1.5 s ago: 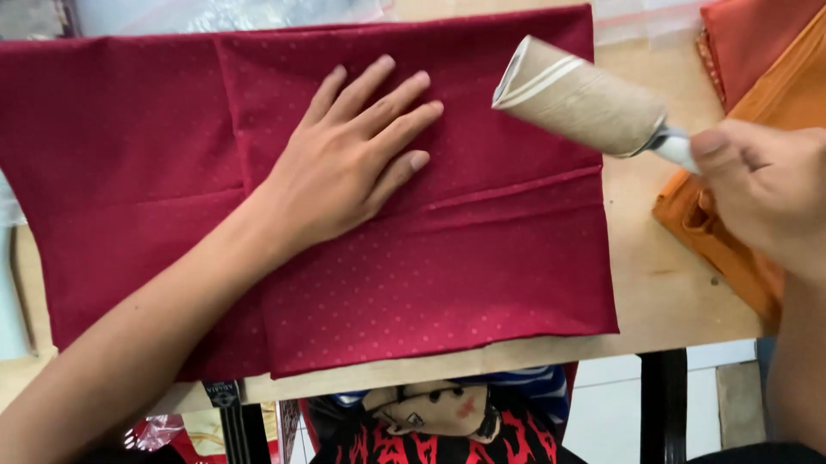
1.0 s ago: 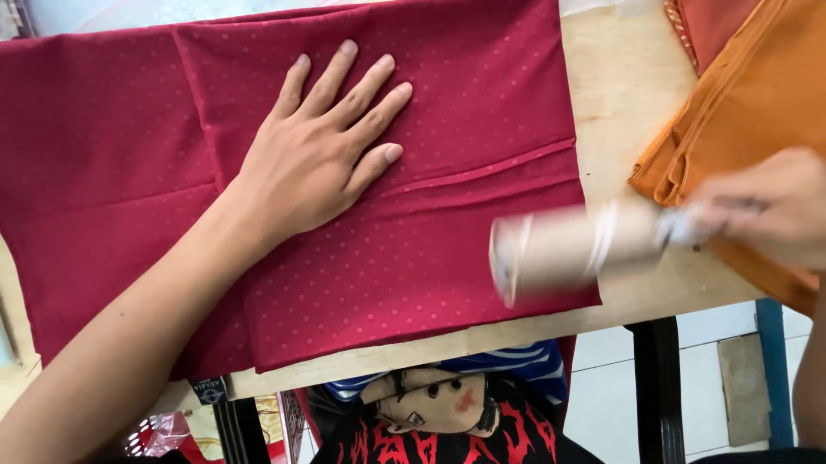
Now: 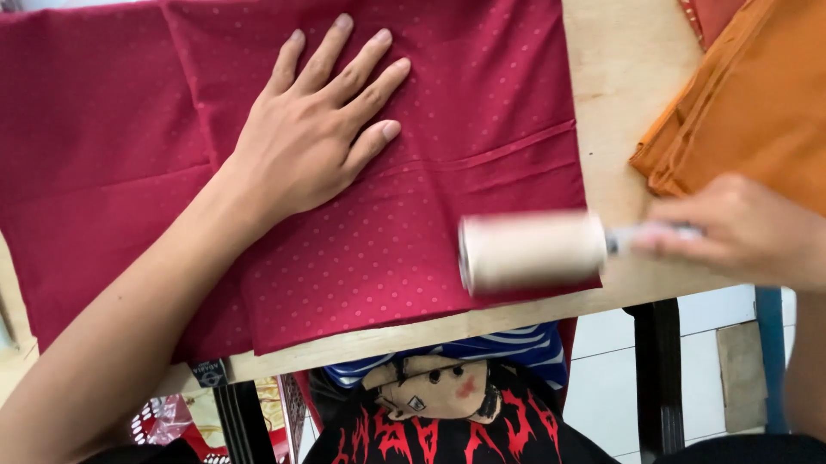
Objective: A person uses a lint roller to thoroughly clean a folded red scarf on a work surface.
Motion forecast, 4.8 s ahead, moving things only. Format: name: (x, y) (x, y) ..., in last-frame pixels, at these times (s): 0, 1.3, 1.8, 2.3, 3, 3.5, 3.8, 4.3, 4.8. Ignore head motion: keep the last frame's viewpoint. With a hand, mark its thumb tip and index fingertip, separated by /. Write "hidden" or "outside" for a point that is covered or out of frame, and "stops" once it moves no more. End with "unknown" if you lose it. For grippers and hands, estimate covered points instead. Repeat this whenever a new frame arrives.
lint roller with white-grey handle: (565, 247) (558, 302) (558, 322) (562, 333) (599, 210) (620, 175) (579, 169) (433, 187) (406, 179)
left hand: (394, 126)/(405, 63) (362, 317)/(355, 177) (363, 316)/(356, 179) (362, 317)/(355, 180) (362, 318)/(354, 178) (363, 319)/(355, 178) (345, 313)/(335, 172) (279, 311)/(246, 158) (283, 316)/(244, 156)
right hand: (647, 245)/(654, 261) (626, 275)/(634, 275) (627, 293)/(636, 291) (631, 302)/(637, 296) (689, 282)/(679, 286) (691, 257)/(687, 271) (646, 234)/(663, 240) (516, 222)/(530, 209) (486, 204)/(501, 192)

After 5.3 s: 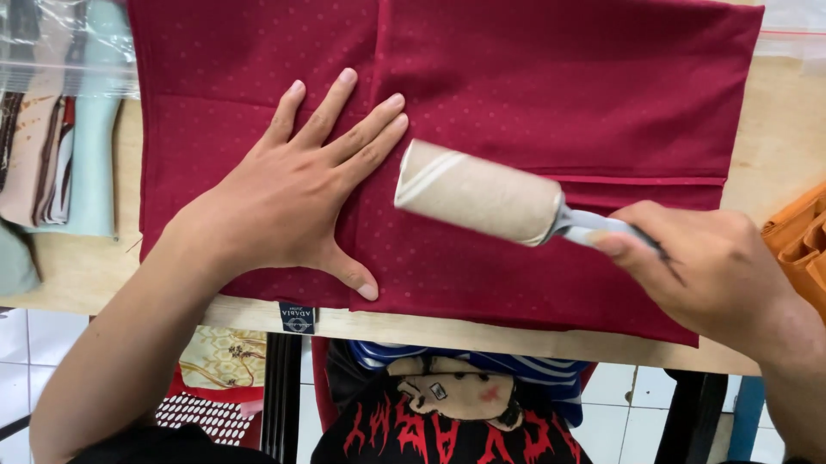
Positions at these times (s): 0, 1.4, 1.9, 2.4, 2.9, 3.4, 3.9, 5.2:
lint roller with white-grey handle: (516, 206) (479, 225) (484, 251) (586, 226) (672, 224) (748, 191) (707, 187) (684, 189)
left hand: (377, 306)/(407, 117) (361, 309)/(386, 114) (353, 312)/(387, 114) (353, 308)/(385, 115) (352, 305)/(389, 113) (347, 281)/(387, 104) (414, 110)/(367, 98) (415, 12)/outside
right hand: (604, 253)/(607, 232) (557, 264)/(568, 253) (565, 285)/(576, 278) (669, 268)/(659, 263) (760, 273)/(735, 292) (697, 308)/(726, 286) (678, 280)/(714, 278) (668, 286)/(702, 285)

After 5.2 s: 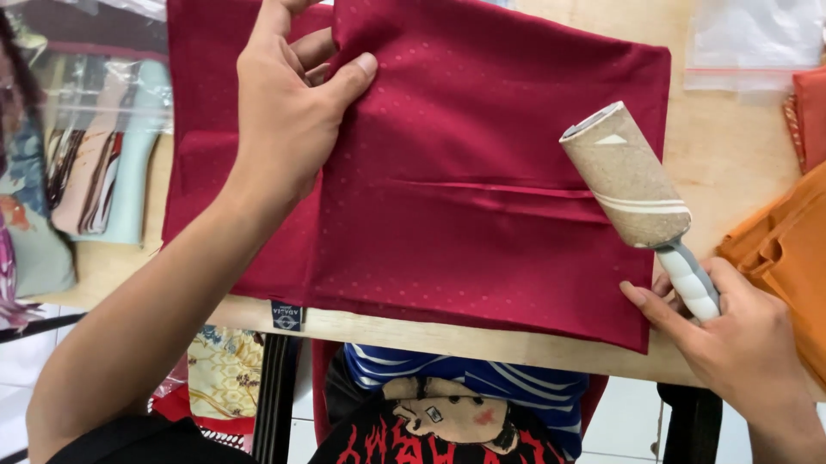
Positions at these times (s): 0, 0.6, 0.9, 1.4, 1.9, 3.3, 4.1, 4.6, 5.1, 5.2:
lint roller with white-grey handle: (641, 206) (600, 202) (594, 204) (583, 201) (578, 202) (556, 173) (642, 20) (590, 111) (618, 106) (633, 100)
red polka-dot scarf: (416, 170) (413, 179) (408, 171) (404, 174) (406, 175) (390, 169) (397, 163) (399, 163) (413, 164) (428, 163)
left hand: (376, 61)/outside (328, 122)/(304, 57) (292, 91)/(262, 23) (269, 118)/(217, 81) (265, 73)/(243, 73) (244, 95)/(201, 103) (260, 171)/(192, 183) (226, 220)/(213, 221) (263, 190)/(251, 182) (277, 188)/(266, 181)
right hand: (634, 296)/(667, 296) (606, 293)/(658, 293) (604, 290)/(639, 282) (597, 286)/(636, 273) (591, 286)/(644, 282) (560, 265)/(593, 259) (600, 125)/(637, 126) (579, 225)/(605, 213) (589, 225)/(619, 214) (598, 223)/(649, 225)

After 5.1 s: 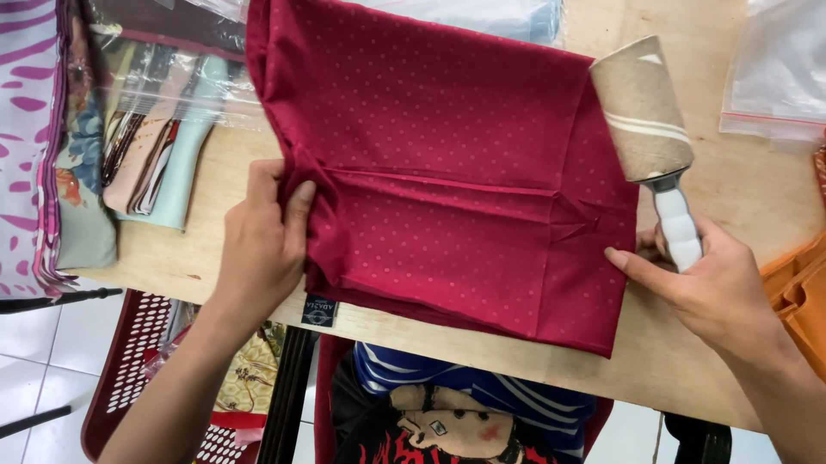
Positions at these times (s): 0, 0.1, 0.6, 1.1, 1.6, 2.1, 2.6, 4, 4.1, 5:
lint roller with white-grey handle: (652, 142) (668, 138) (643, 164) (614, 241) (702, 240) (648, 279) (582, 280) (613, 142) (576, 165) (580, 169)
left hand: (307, 189)/(295, 181) (321, 189)/(310, 181) (262, 213)/(228, 212) (264, 222)/(241, 244) (293, 275)/(254, 282) (411, 305)/(399, 210) (415, 322)/(399, 208) (389, 210)/(351, 153) (370, 141)/(346, 94) (373, 147)/(331, 56)
right hand: (614, 253)/(643, 246) (622, 252)/(673, 259) (612, 271)/(636, 265) (582, 347)/(604, 287) (701, 322)/(706, 351) (680, 351)/(702, 373) (626, 352)/(648, 369) (659, 210)/(689, 236) (628, 232)/(650, 253) (627, 223)/(660, 245)

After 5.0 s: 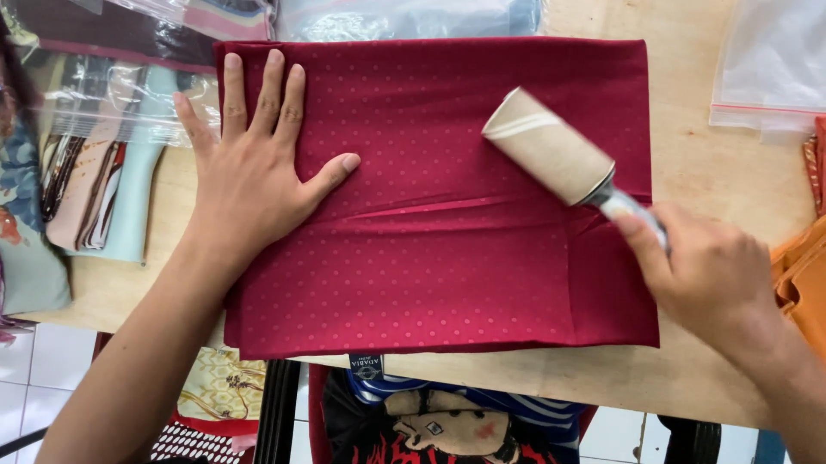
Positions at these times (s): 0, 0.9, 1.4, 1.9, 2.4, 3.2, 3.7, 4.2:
lint roller with white-grey handle: (573, 168) (607, 157) (609, 140) (594, 58) (562, 222) (585, 293) (532, 181) (551, 155)
left hand: (353, 161)/(299, 61) (350, 164)/(298, 65) (391, 169)/(319, 35) (431, 175)/(411, 75) (431, 178)/(411, 75) (429, 182)/(406, 70) (429, 254)/(428, 110) (414, 282)/(432, 120)
right hand: (624, 225)/(657, 244) (668, 228)/(682, 245) (661, 206)/(679, 222) (629, 110)/(655, 144) (633, 252)/(643, 271) (675, 292)/(667, 296) (604, 237)/(586, 217) (628, 211)/(608, 192)

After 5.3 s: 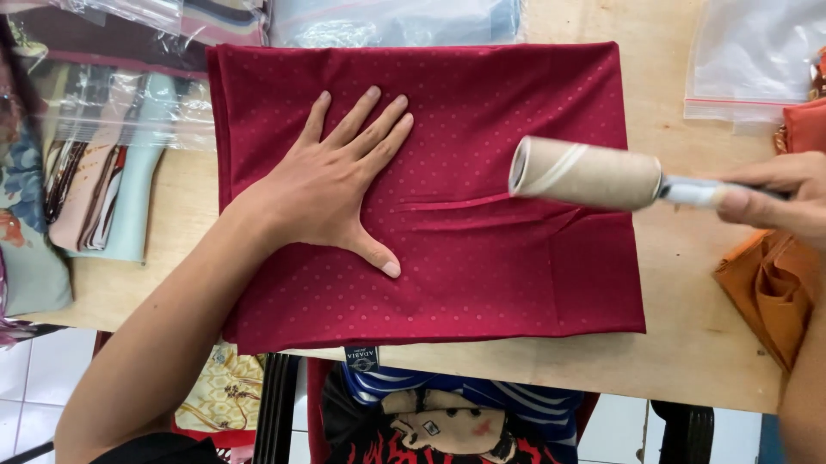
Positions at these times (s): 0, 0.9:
lint roller with white-grey handle: (622, 180) (670, 247)
left hand: (399, 279)/(413, 116) (507, 401)/(557, 330)
right hand: (717, 203)/(697, 185) (752, 218)/(743, 239)

